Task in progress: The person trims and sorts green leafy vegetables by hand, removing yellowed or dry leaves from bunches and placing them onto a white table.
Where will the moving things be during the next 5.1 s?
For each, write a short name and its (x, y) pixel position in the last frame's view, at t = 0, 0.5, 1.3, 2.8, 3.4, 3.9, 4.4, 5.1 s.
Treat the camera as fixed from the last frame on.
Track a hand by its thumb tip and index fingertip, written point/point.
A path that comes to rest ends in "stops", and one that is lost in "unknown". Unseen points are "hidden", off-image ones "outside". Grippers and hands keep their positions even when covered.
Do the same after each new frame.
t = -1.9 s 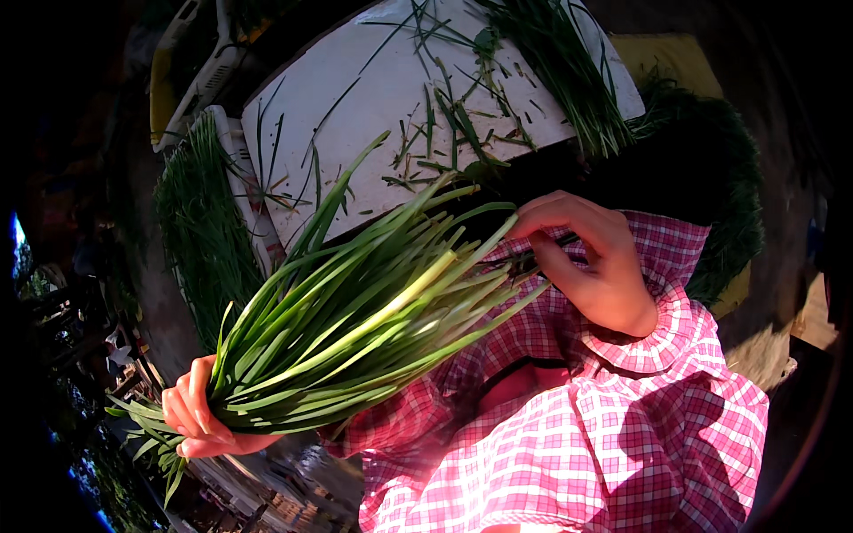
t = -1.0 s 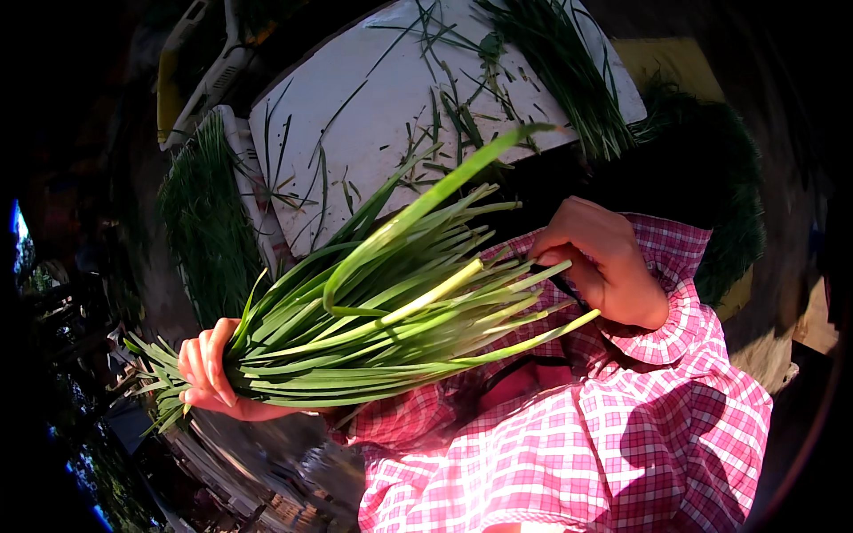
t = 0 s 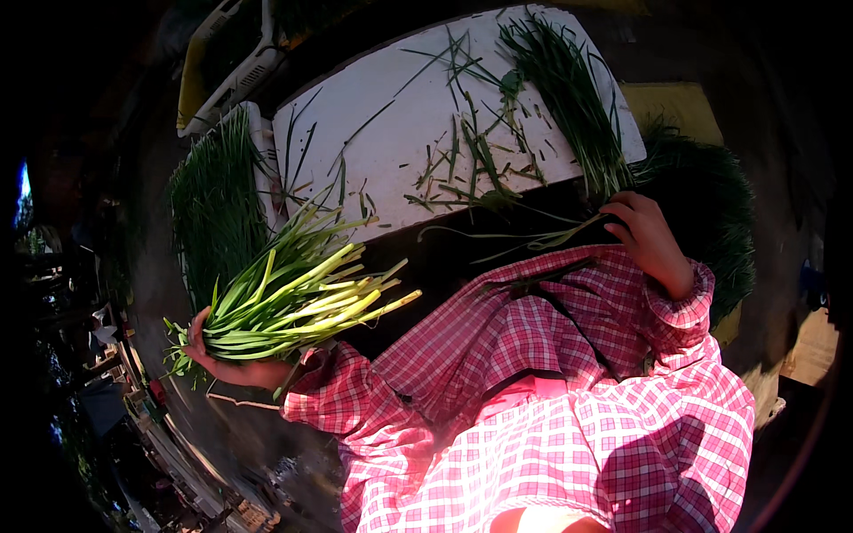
bunch of green garlic chives: (283, 304) (346, 257) (361, 264) (363, 269) (325, 304) (338, 366) (359, 374) (375, 224)
left hand: (185, 345)/(203, 349) (215, 298)/(232, 312) (227, 293)/(239, 307) (258, 283)/(275, 285) (194, 382)/(212, 377) (180, 445)/(192, 431) (243, 455)/(259, 429) (339, 158)/(354, 162)
right hand: (611, 224)/(605, 206) (487, 268)/(494, 216) (516, 265)/(479, 218) (557, 256)/(543, 254) (693, 212)/(684, 229) (582, 265)/(559, 238) (520, 332)/(458, 230) (474, 367)/(436, 351)

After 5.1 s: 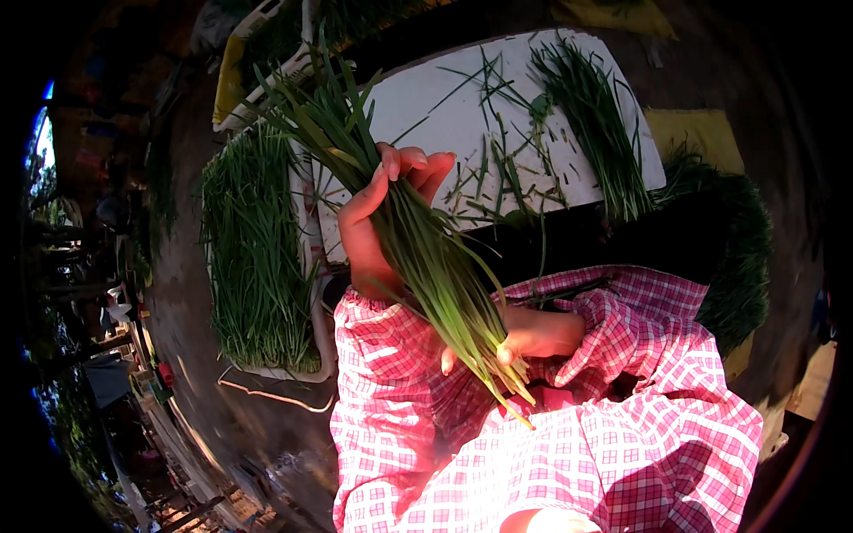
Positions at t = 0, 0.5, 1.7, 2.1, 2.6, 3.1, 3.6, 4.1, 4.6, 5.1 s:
bunch of green garlic chives: (407, 233) (430, 183) (488, 153) (477, 165) (462, 173) (448, 176) (435, 192) (442, 197) (473, 180) (461, 198)
left hand: (378, 170)/(391, 175) (350, 186)/(409, 131) (528, 293)/(525, 269) (523, 300)/(520, 277) (511, 299)/(515, 285) (500, 301)/(500, 288) (500, 316)/(501, 298) (502, 310)/(510, 287) (495, 239)/(496, 228) (470, 240)/(478, 235)
right hand: (486, 373)/(451, 356) (500, 308)/(481, 278) (527, 282)/(517, 204) (543, 229)/(543, 193) (601, 168)/(598, 153) (683, 93)/(685, 67) (591, 218)/(607, 198) (490, 288)/(495, 229) (500, 217)/(496, 211) (530, 202)/(522, 195)

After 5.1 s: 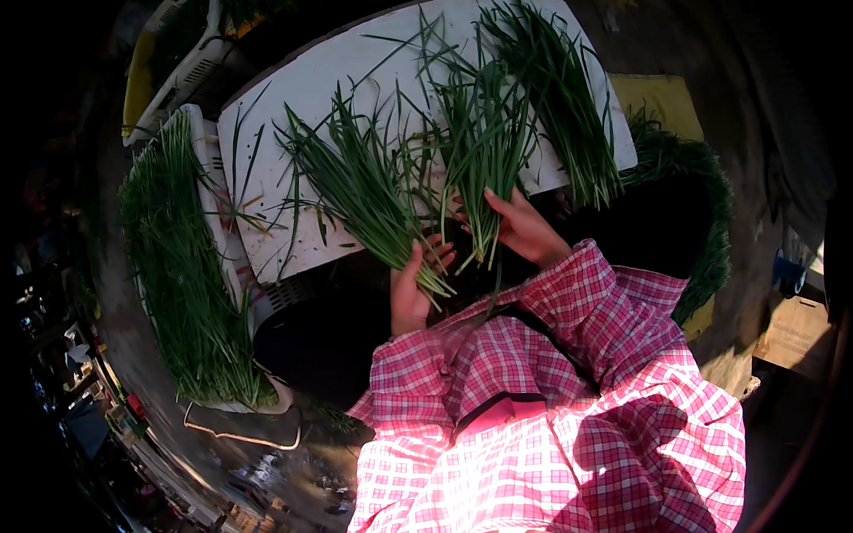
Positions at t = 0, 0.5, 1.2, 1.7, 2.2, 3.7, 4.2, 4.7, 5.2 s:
bunch of green garlic chives: (400, 193) (404, 195) (388, 204) (392, 207) (413, 189) (422, 188) (413, 188) (404, 185) (405, 190)
left hand: (415, 243)/(423, 231) (425, 238)/(429, 232) (421, 250)/(424, 240) (437, 257)/(433, 235) (454, 262)/(444, 232) (448, 247)/(445, 234) (449, 244)/(446, 228) (447, 249)/(447, 231) (453, 254)/(448, 235)
right hand: (484, 195)/(473, 183) (472, 226)/(469, 194) (497, 204)/(491, 188) (506, 192)/(500, 179) (446, 243)/(449, 216) (469, 224)/(457, 217) (444, 231)/(470, 202) (437, 261)/(455, 223) (458, 232)/(454, 211)

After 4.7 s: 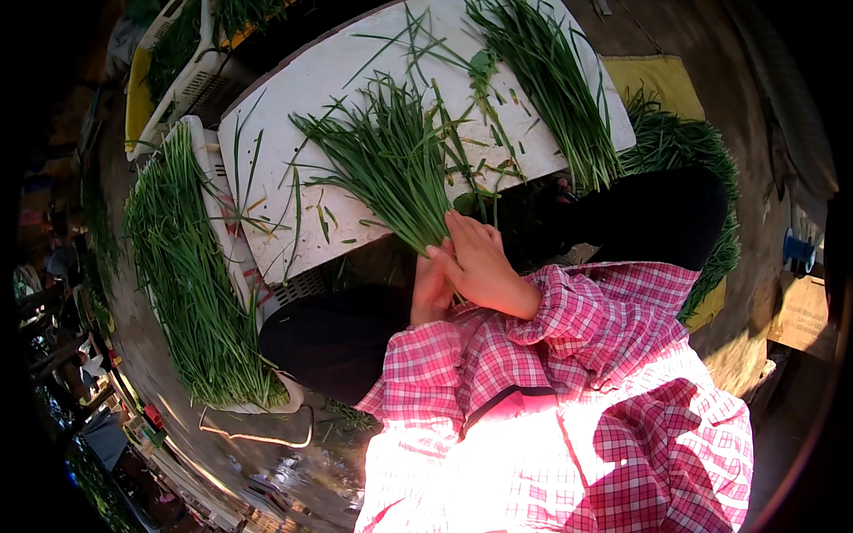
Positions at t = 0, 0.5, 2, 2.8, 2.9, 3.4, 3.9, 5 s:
bunch of green garlic chives: (400, 180) (401, 185) (406, 171) (371, 163) (372, 170) (381, 173) (388, 163) (383, 166)
left hand: (447, 240)/(446, 223) (453, 245)/(448, 227) (472, 241)/(470, 230) (451, 256)/(443, 235) (453, 268)/(447, 246) (464, 292)/(459, 268) stops
right hand: (436, 252)/(452, 214) (456, 223)/(450, 202) unknown

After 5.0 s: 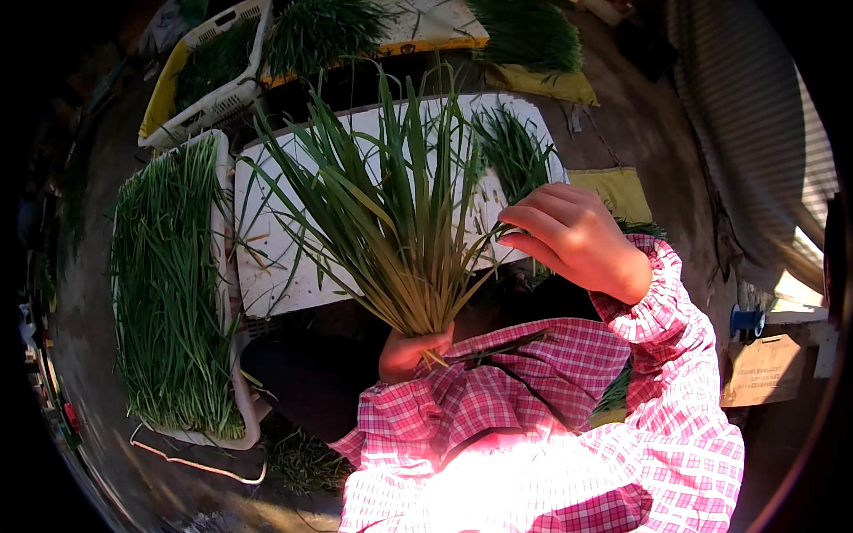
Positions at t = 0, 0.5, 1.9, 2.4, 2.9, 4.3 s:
bunch of green garlic chives: (400, 227) (404, 222) (420, 220) stops
left hand: (445, 336)/(446, 321) (448, 333)/(449, 314) (459, 325)/(455, 311) (463, 322)/(458, 311) (457, 321)/(453, 305) (456, 336)/(454, 316)
right hand: (517, 243)/(516, 219) (552, 238)/(535, 231) (507, 249)/(511, 223) (445, 229)/(466, 205) (488, 216)/(486, 207) (496, 230)/(488, 215)

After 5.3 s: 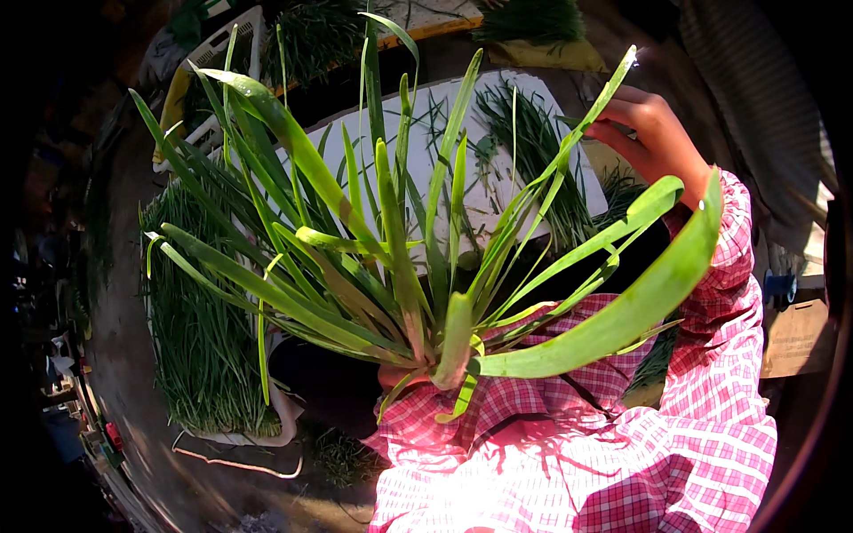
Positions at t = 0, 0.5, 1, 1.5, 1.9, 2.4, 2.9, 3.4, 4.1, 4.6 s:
bunch of green garlic chives: (407, 260) (440, 249) (442, 251) (447, 249) (448, 252) (442, 251) (450, 255) (459, 246) (491, 238) (510, 240)
left hand: (443, 361)/(448, 339) (456, 358)/(463, 335) (460, 358)/(469, 334) (462, 366)/(472, 344) (463, 369)/(468, 348) (469, 368)/(474, 347) (471, 365)/(476, 347) (477, 358)/(478, 348) (482, 367)/(492, 346) (487, 370)/(503, 330)
right hand: (590, 140)/(585, 127) (457, 154)/(447, 151) (478, 233)/(465, 229) unknown

